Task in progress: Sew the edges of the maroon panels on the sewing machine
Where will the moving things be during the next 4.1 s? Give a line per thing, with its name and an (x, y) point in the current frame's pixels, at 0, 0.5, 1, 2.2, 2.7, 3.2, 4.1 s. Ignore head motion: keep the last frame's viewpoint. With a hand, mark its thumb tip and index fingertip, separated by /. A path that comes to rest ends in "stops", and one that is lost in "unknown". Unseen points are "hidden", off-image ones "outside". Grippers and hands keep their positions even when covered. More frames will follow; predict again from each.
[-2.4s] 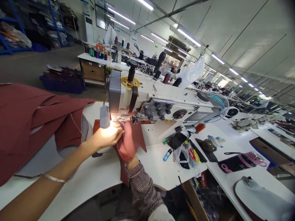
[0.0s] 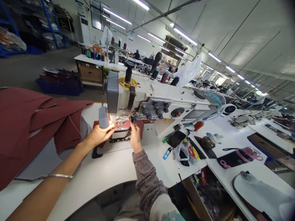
maroon panel with grey backing: (126, 125) (127, 125) (127, 124) hidden (108, 131) stops
maroon panel with grey backing: hidden hidden hidden outside outside (67, 213) (142, 217)
left hand: (115, 130)/(117, 129) (116, 126)/(116, 127) (116, 126)/(116, 128) (43, 111)/(43, 107) unknown

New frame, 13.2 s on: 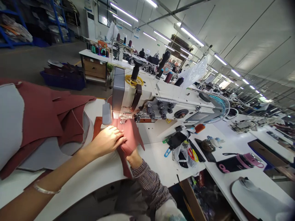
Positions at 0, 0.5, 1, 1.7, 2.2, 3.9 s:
maroon panel with grey backing: (130, 139) (130, 133) (128, 128) (127, 125) (128, 123) (95, 132)
maroon panel with grey backing: (10, 122) (10, 122) (10, 122) (10, 122) (10, 122) (89, 198)
left hand: (125, 138)/(124, 137) (126, 136)/(121, 135) (124, 135)/(121, 132) (117, 128)/(122, 127) (117, 125)/(118, 125) (69, 209)/(87, 186)

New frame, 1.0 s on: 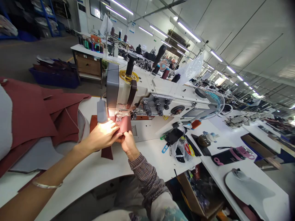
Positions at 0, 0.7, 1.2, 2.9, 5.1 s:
maroon panel with grey backing: (124, 126) (124, 122) (125, 120) (90, 130) (90, 130)
maroon panel with grey backing: (5, 122) (5, 122) (5, 122) (87, 195) (118, 160)
left hand: (121, 133)/(118, 130) (114, 126)/(119, 125) (114, 123)/(115, 123) (67, 207)/(84, 184) (118, 125)/(119, 129)
right hand: (121, 131)/(123, 128) (131, 124)/(130, 125) (131, 121)/(130, 121) (115, 145)/(105, 152) (133, 119)/(133, 121)

